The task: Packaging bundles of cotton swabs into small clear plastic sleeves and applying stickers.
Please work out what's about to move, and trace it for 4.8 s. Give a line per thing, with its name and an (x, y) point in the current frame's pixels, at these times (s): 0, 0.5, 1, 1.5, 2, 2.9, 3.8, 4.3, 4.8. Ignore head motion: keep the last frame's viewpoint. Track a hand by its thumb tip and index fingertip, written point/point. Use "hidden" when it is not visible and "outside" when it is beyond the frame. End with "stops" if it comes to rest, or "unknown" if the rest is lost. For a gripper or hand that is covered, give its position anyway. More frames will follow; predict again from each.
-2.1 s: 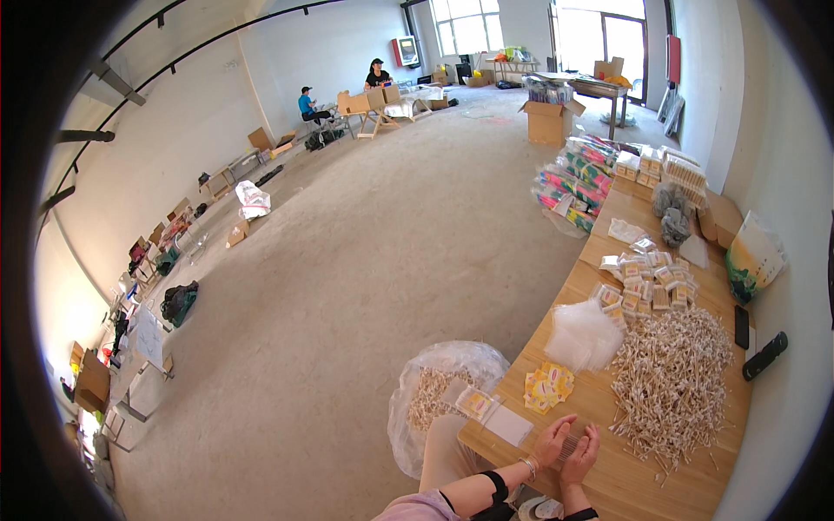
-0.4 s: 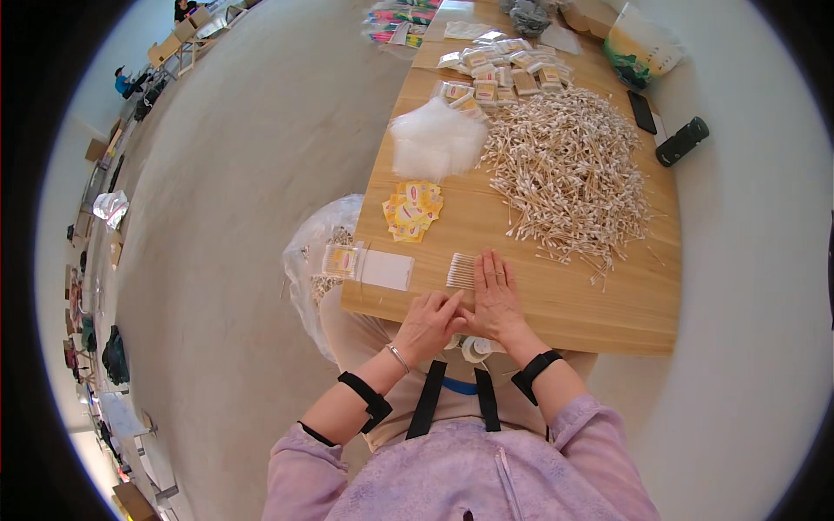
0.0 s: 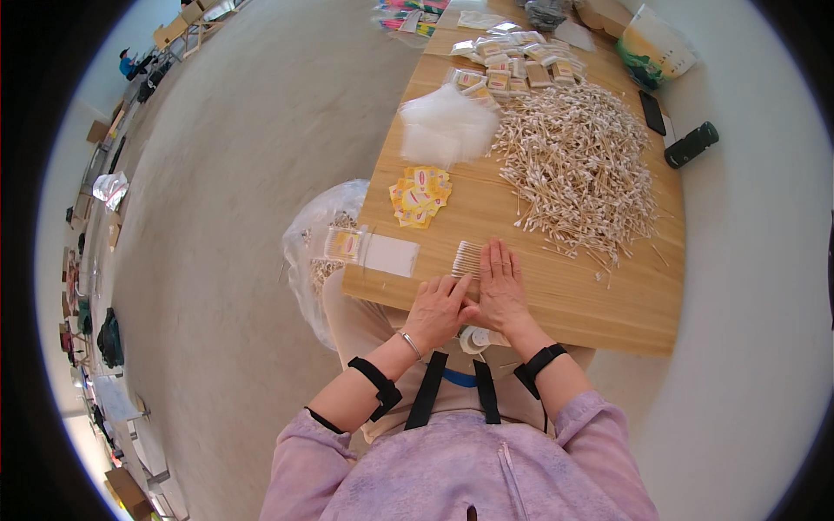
bundle of cotton swabs: (468, 260) (468, 259) (468, 258) (468, 258) (470, 258) (469, 263) (400, 260) (399, 259) (393, 260)
left hand: (475, 310)/(469, 274) (480, 310)/(470, 268) (484, 303)/(471, 263) (485, 297)/(471, 259) (474, 286)/(471, 252) (466, 273)/(461, 249) (372, 237)/(388, 225) (371, 235)/(387, 224) (344, 233)/(333, 216)

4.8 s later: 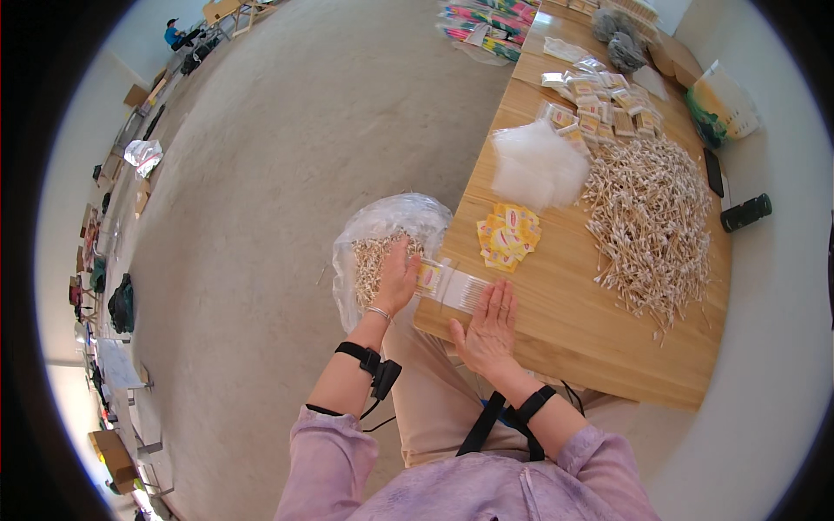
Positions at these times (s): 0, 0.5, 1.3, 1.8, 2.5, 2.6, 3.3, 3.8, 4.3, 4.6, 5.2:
bundle of cotton swabs: (469, 294) (462, 291) (452, 285) (433, 275) hidden hidden hidden hidden hidden hidden hidden
left hand: (416, 256)/(405, 236) (418, 251)/(432, 247) (399, 243)/(425, 242) (400, 247)/(430, 242) (410, 254)/(406, 240) (410, 249)/(398, 228) (558, 311)/(573, 280) (560, 308)/(562, 284) (559, 308)/(561, 288) (562, 310)/(562, 293) (563, 305)/(560, 298)

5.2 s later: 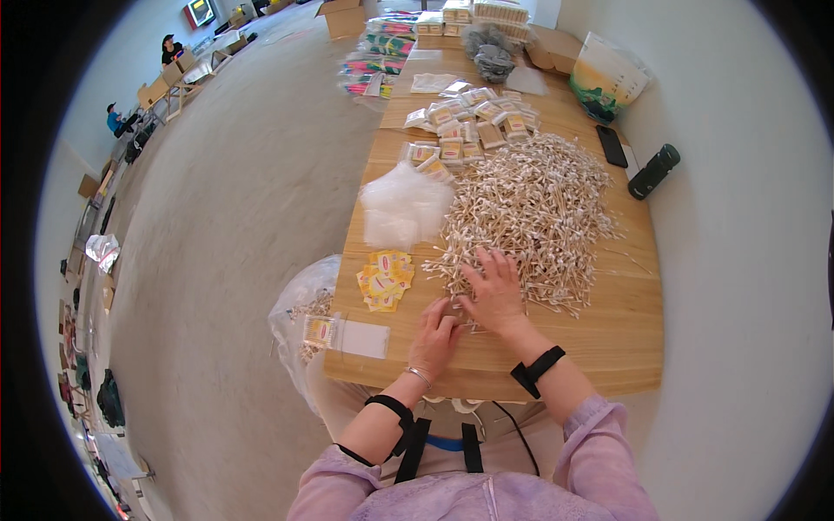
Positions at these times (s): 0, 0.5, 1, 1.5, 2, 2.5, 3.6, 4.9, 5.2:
bundle of cotton swabs: hidden hidden hidden hidden (456, 303) (458, 330) (448, 321) (433, 331) (433, 331)
left hand: (461, 327)/(455, 322) (456, 322)/(455, 314) (454, 321)/(453, 311) (450, 290)/(449, 280) (453, 309)/(451, 303) (449, 335)/(451, 329) (448, 332)/(446, 320) (427, 290)/(430, 287) (422, 291)/(426, 293)
right hand: (470, 291)/(473, 261) (464, 270)/(462, 253) (500, 297)/(500, 280) (484, 314)/(483, 297) (480, 295)/(481, 282) (466, 268)/(484, 264) (464, 295)/(464, 291) (446, 307)/(448, 304) (435, 313)/(438, 308)

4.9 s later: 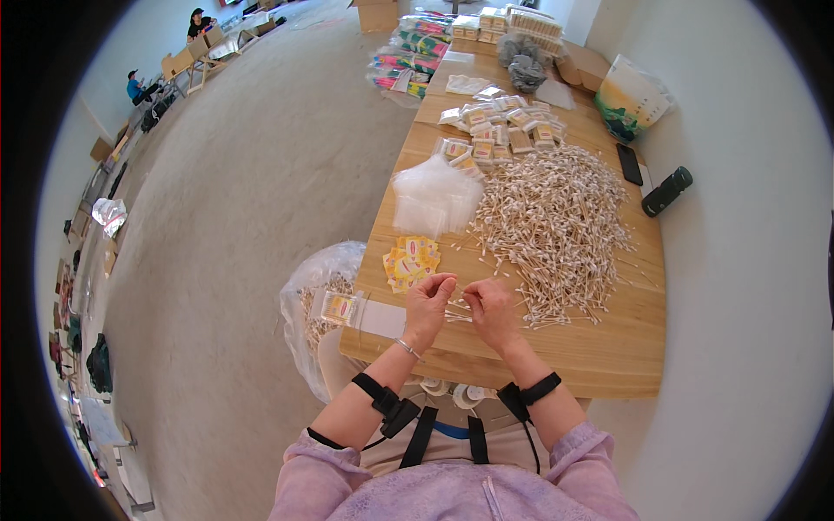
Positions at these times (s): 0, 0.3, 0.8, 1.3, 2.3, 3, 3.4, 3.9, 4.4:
bundle of cotton swabs: (457, 313) (457, 313) (457, 313) (457, 313) (457, 313) (477, 318) stops
left hand: (453, 278)/(455, 276) (447, 279)/(450, 282) (460, 280)/(461, 280) (461, 280)/(464, 282) (441, 309)/(437, 296) (458, 325)/(462, 310) (469, 311)/(470, 299) (457, 315)/(458, 306) (469, 331)/(470, 309)
right hand: (468, 297)/(470, 294) (457, 302)/(461, 297) (466, 290)/(464, 292) (464, 290)/(463, 292) (497, 288)/(497, 285) (502, 312)/(505, 308) (501, 304)/(502, 302) (481, 324)/(482, 319) (516, 329)/(518, 324)

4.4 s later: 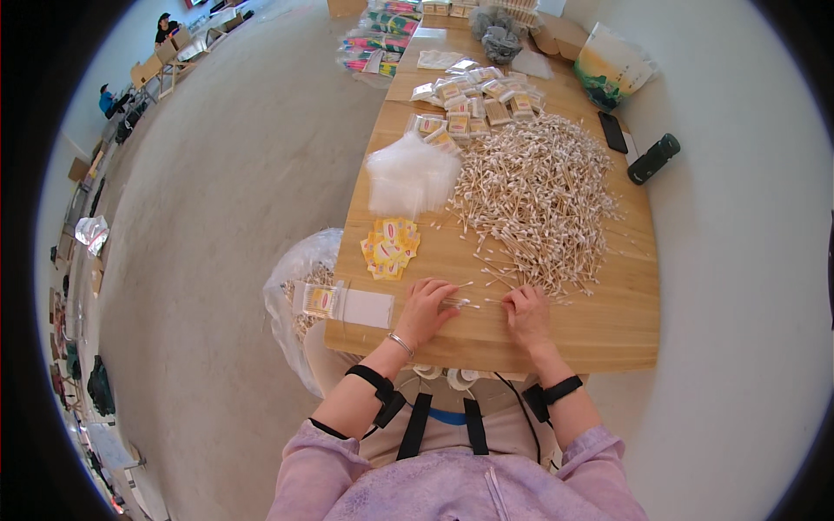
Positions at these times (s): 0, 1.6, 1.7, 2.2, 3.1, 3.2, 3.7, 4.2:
bundle of cotton swabs: (460, 302) (475, 292) (475, 291) (472, 292) (467, 293) (465, 295) (458, 300) (451, 307)
left hand: (454, 312)/(454, 289) (461, 310)/(462, 293) (462, 310)/(462, 292) (462, 307)/(450, 269) (456, 306)/(455, 276) (451, 300)/(450, 274) (442, 291)/(439, 270) (433, 293)/(432, 275)
right hand: (503, 307)/(505, 300) (497, 265)/(498, 259) (496, 267)/(497, 261) (485, 277)/(484, 272) (461, 296)/(462, 287) (454, 303)/(460, 282) (438, 326)/(453, 288) (446, 324)/(450, 311)

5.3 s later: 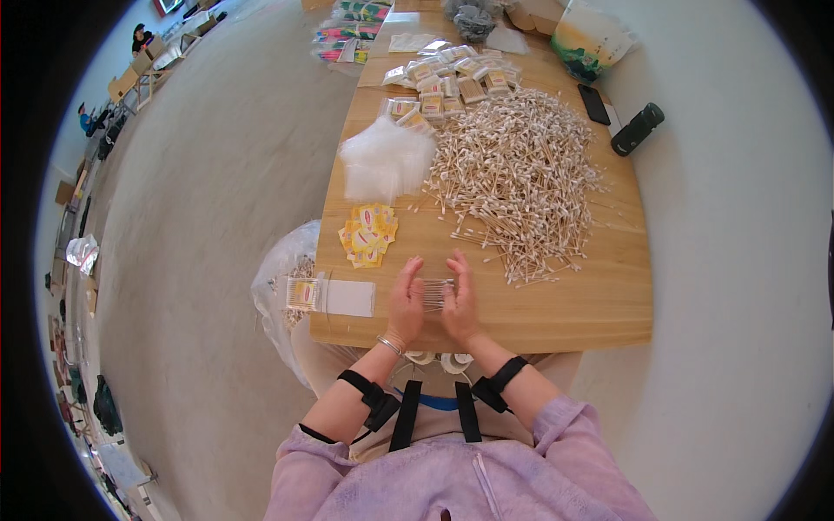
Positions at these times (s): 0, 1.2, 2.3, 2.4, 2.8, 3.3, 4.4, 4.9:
left hand: (417, 276)/(416, 260) (405, 274)/(410, 258) (439, 296)/(428, 269) (435, 289)/(422, 264) (425, 281)/(415, 261) (412, 275)/(413, 263) (399, 272)/(409, 257) (409, 278)/(412, 265)
right hand: (452, 284)/(454, 259) (449, 271)/(446, 257) (473, 253)/(471, 248) (460, 264)/(458, 260) (453, 276)/(451, 272) (466, 274)/(464, 265) (454, 271)/(447, 259) (457, 282)/(458, 269)

